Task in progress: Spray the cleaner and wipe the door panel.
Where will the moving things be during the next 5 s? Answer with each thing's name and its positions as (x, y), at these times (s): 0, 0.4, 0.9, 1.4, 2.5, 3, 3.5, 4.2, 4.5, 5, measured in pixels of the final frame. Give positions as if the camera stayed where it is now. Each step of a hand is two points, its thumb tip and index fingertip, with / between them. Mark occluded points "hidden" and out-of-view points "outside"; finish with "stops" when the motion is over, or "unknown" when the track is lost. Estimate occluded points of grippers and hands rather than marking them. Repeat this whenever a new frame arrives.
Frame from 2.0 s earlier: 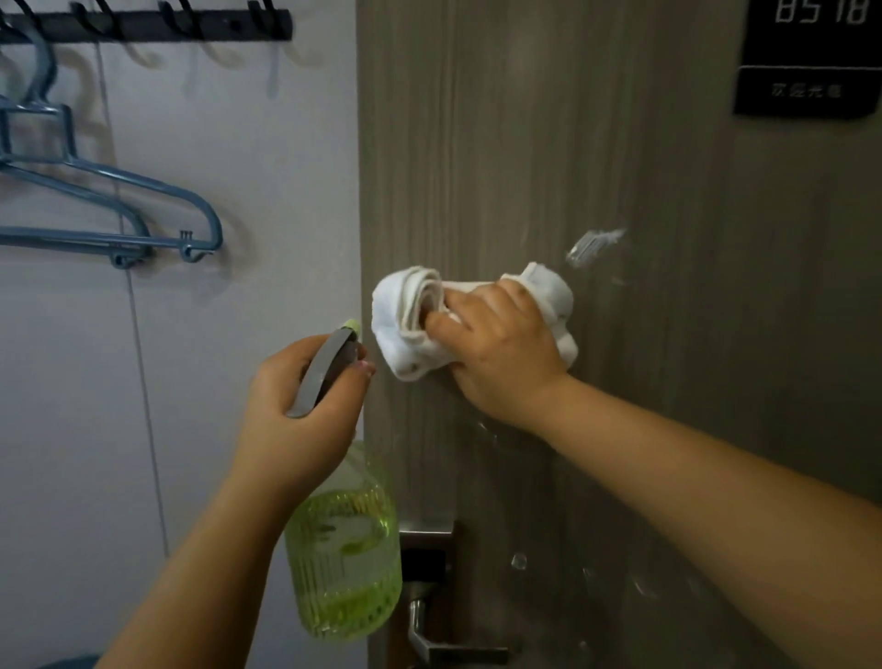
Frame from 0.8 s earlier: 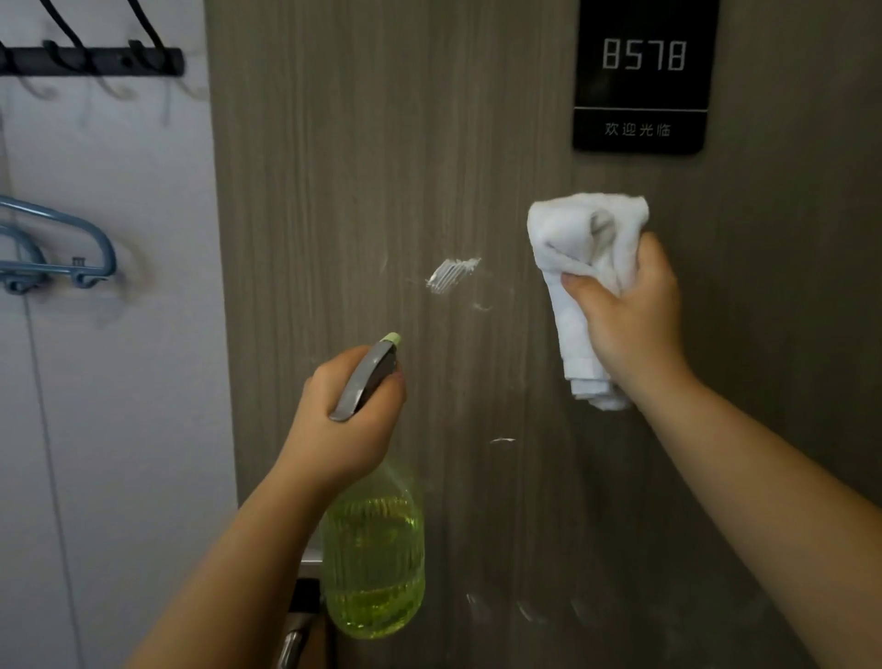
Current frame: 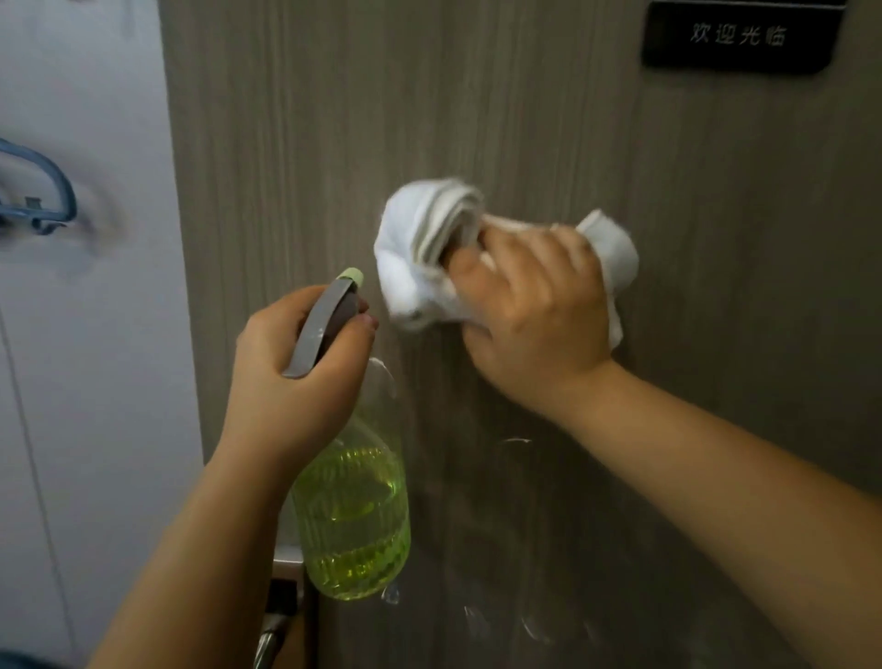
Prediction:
spray bottle with green liquid: (349, 466) (326, 491) (311, 480) (250, 525) (169, 554) (159, 586) (167, 606) (178, 644) (163, 666) outside
white folded cloth: (489, 262) (511, 152) (455, 262) (447, 313) (401, 180) (416, 421) (418, 300) (444, 415) (444, 404) (307, 303)
left hand: (364, 315)/(370, 330) (346, 330)/(350, 349) (325, 331)/(330, 351) (282, 350)/(290, 365) (226, 385)/(256, 392) (215, 409)/(246, 419) (233, 423)/(260, 425) (240, 463)/(253, 469) (219, 486)/(242, 498) (175, 517)/(198, 520)
right hand: (469, 283)/(459, 241) (507, 203)/(513, 134) (436, 290)/(418, 247) (463, 357)/(466, 316) (384, 217)/(380, 178) (402, 440)/(371, 396) (409, 335)/(400, 286) (420, 418)/(447, 395) (419, 383)/(440, 363) (295, 336)/(264, 291)

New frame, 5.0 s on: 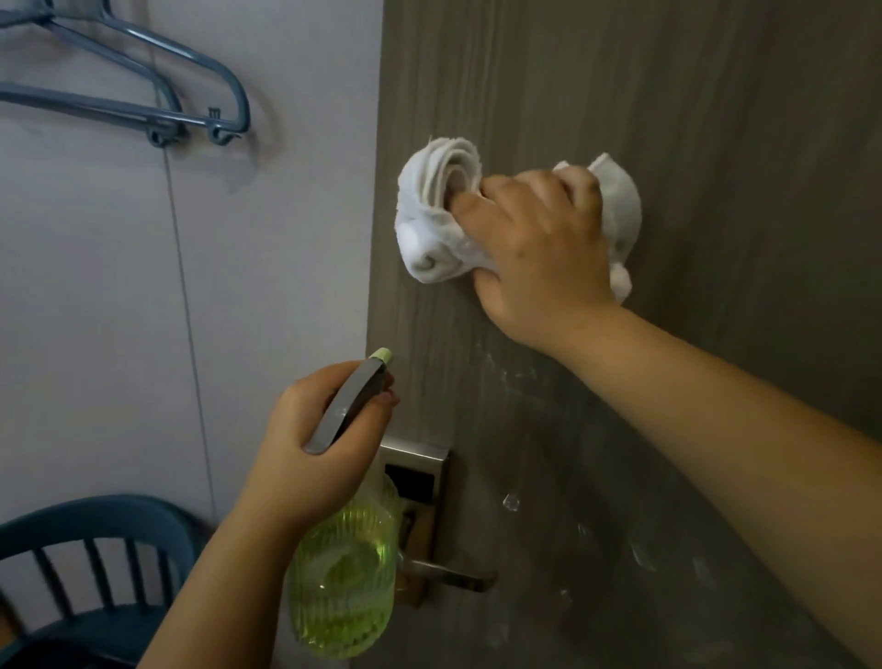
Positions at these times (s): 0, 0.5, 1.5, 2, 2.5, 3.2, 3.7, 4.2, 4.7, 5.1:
spray bottle with green liquid: (347, 524) (359, 539) (404, 567) (533, 585) (591, 591) (565, 575) (554, 575) (507, 608) (444, 630) (416, 639)
white folded cloth: (499, 218) (517, 400) (551, 445) (816, 393) (827, 363) (688, 486) (726, 318) (629, 528) (572, 400) (537, 495)
left hand: (396, 392)/(397, 402) (405, 405)/(409, 413) (446, 433)/(446, 444) (599, 461)/(573, 470) (656, 479)/(623, 482) (604, 456)/(583, 466) (597, 461)/(568, 465) (542, 483)/(522, 490) (483, 501)/(478, 513) (457, 511)/(456, 518)
right hand: (482, 250)/(459, 203) (503, 424)/(467, 393) (538, 479)/(513, 425) (778, 374)/(824, 359) (808, 368)/(834, 349) (677, 512)/(666, 460) (712, 361)/(721, 310) (620, 558)/(590, 504) (556, 423)/(527, 385) (530, 523)/(493, 479)

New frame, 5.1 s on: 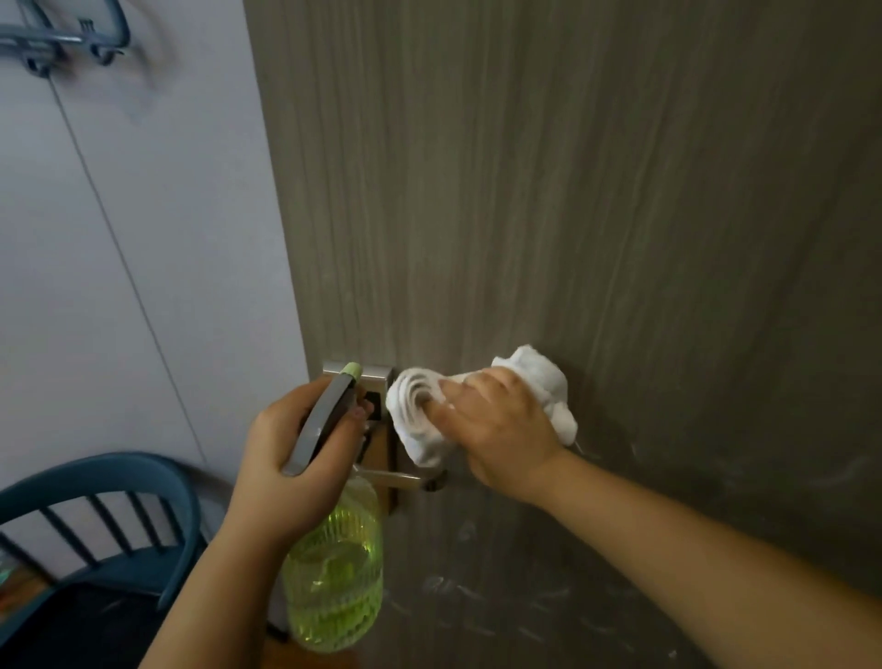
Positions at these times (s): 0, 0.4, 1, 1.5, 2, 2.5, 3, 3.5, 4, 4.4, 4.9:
spray bottle with green liquid: (335, 521) (342, 513) (317, 566) (376, 621) (434, 635) (454, 591) (456, 557) (460, 536) (491, 558) (544, 586) (517, 637)
white folded cloth: (477, 400) (467, 361) (548, 437) (596, 419) (677, 457) (567, 385) (556, 468) (537, 381) (561, 423) (581, 443) (588, 460)
left hand: (369, 410)/(376, 419) (372, 403)/(379, 412) (355, 432)/(361, 440) (450, 513)/(443, 511) (492, 527)/(488, 535) (491, 497)/(489, 493) (480, 463)/(489, 464) (475, 446)/(482, 446) (490, 460)/(508, 470) (517, 475)/(572, 472) (511, 509)/(536, 508)
right hand: (471, 426)/(434, 390) (456, 381)/(420, 362) (549, 506)/(500, 464) (594, 428)/(607, 414) (665, 460)/(683, 448) (562, 416)/(531, 377) (545, 487)/(514, 471) (527, 397)/(496, 382) (558, 443)/(523, 408) (567, 451)/(534, 449) (582, 495)/(541, 459)

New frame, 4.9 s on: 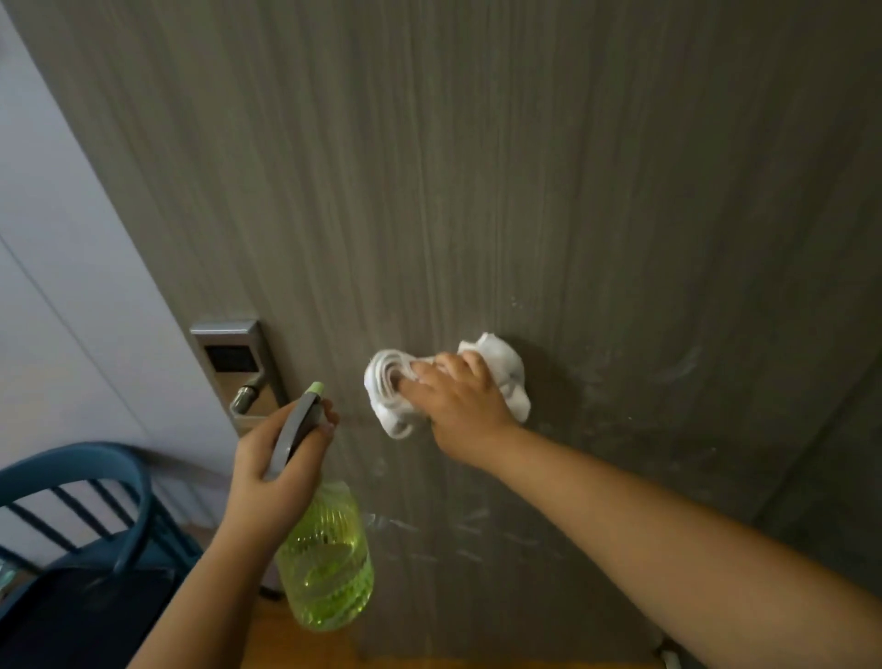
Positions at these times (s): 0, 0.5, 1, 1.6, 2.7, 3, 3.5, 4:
spray bottle with green liquid: (322, 521) (238, 540) (211, 602) (393, 573) (457, 492) (475, 492) (474, 523) (477, 518)
white folded cloth: (444, 381) (364, 366) (484, 401) (634, 367) (548, 409) (545, 275) (535, 395) (533, 375)
left hand: (332, 422)/(339, 415) (256, 433)/(260, 417) (257, 461)/(260, 466) (434, 456)/(434, 464) (458, 402)/(454, 414) (476, 401)/(471, 404) (467, 428)/(470, 444) (469, 422)/(472, 430)
right hand: (434, 411)/(404, 386) (350, 397)/(344, 394) (458, 428)/(422, 398) (636, 341)/(632, 345) (540, 427)/(508, 419) (550, 307)/(521, 265) (539, 428)/(504, 404) (525, 403)/(498, 389)

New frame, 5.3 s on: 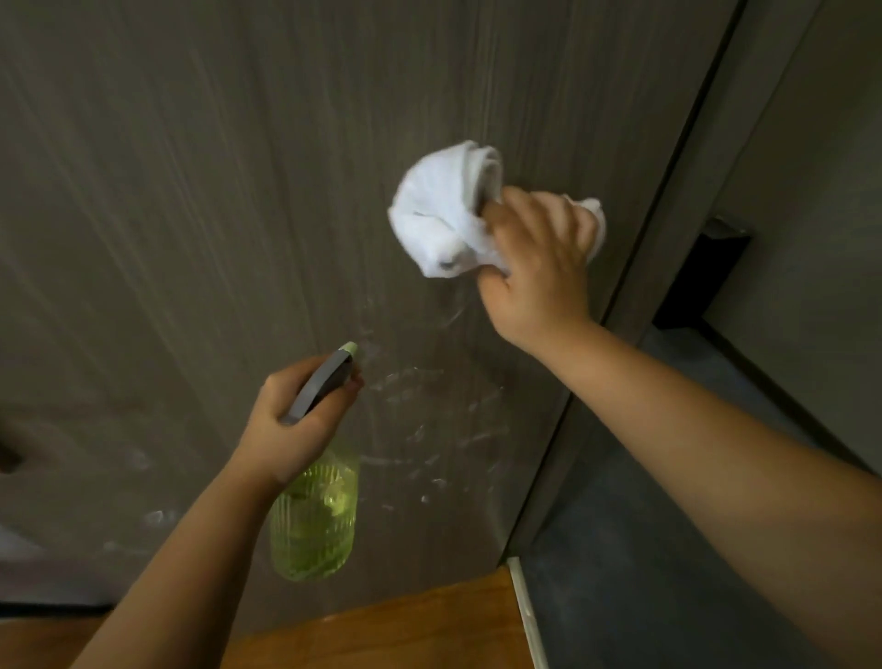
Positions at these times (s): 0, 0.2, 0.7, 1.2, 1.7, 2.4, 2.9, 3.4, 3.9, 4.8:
spray bottle with green liquid: (317, 477) (305, 445) (281, 445) (270, 433) (275, 443) (295, 430) (295, 444) (305, 511) (331, 543) (345, 519)
white folded cloth: (471, 215) (416, 221) (405, 329) (381, 282) (391, 352) (413, 324) (416, 381) (453, 388) (490, 421) (427, 355)
left hand: (363, 379)/(350, 392) (330, 348)/(320, 360) (290, 347)/(290, 359) (279, 338)/(292, 343) (288, 354)/(295, 364) (312, 344)/(321, 353) (311, 364)/(321, 373) (330, 449)/(341, 437) (363, 467)/(374, 486) (354, 463)/(357, 458)
right hand: (491, 261)/(479, 201) (423, 249)/(386, 210) (424, 348)/(391, 313) (385, 296)/(358, 277) (408, 363)/(379, 332) (418, 329)/(399, 317) (417, 389)/(396, 373) (441, 392)/(453, 387) (481, 416)/(493, 404) (429, 371)/(434, 359)

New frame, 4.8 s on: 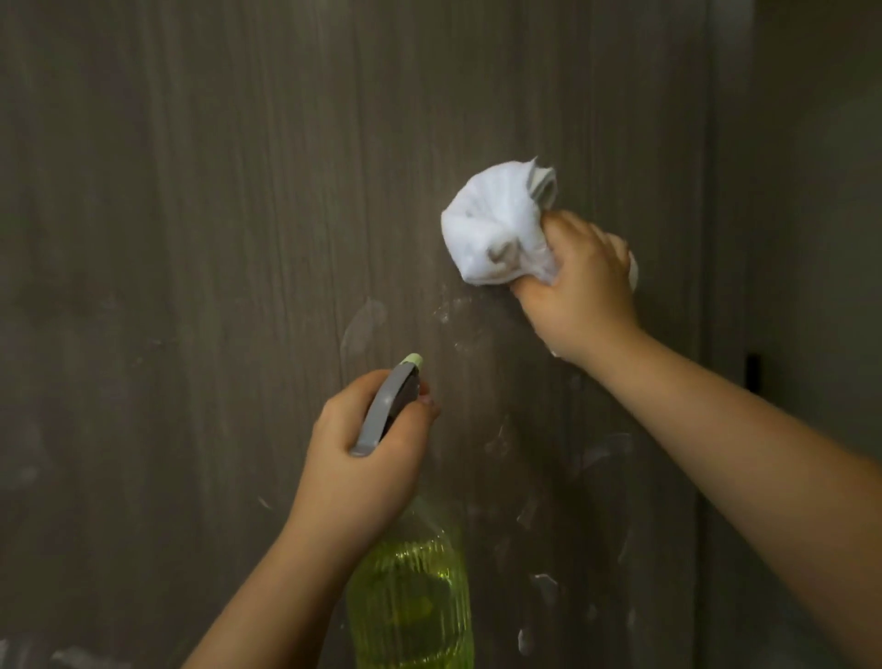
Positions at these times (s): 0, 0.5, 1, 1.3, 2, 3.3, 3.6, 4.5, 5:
spray bottle with green liquid: (407, 545) (382, 569) (348, 576) (358, 594) (325, 609) (126, 625) (95, 605) outside outside
white folded cloth: (513, 229) (480, 375) (481, 278) (481, 475) (548, 375) (354, 269) (334, 258) (217, 243) (166, 220)
left hand: (423, 395)/(423, 409) (401, 394)/(397, 411) (361, 402)/(355, 417) (366, 420)/(369, 438) (347, 441)/(343, 473) (153, 424)/(155, 436) (111, 417)/(117, 426) outside outside
right hand: (517, 256)/(521, 241) (510, 413)/(487, 363) (498, 323)/(489, 290) (493, 508)/(467, 467) (533, 369)/(547, 364) (371, 318)/(361, 257) (335, 307)/(329, 260) (233, 291)/(230, 238) (170, 276)/(156, 231)

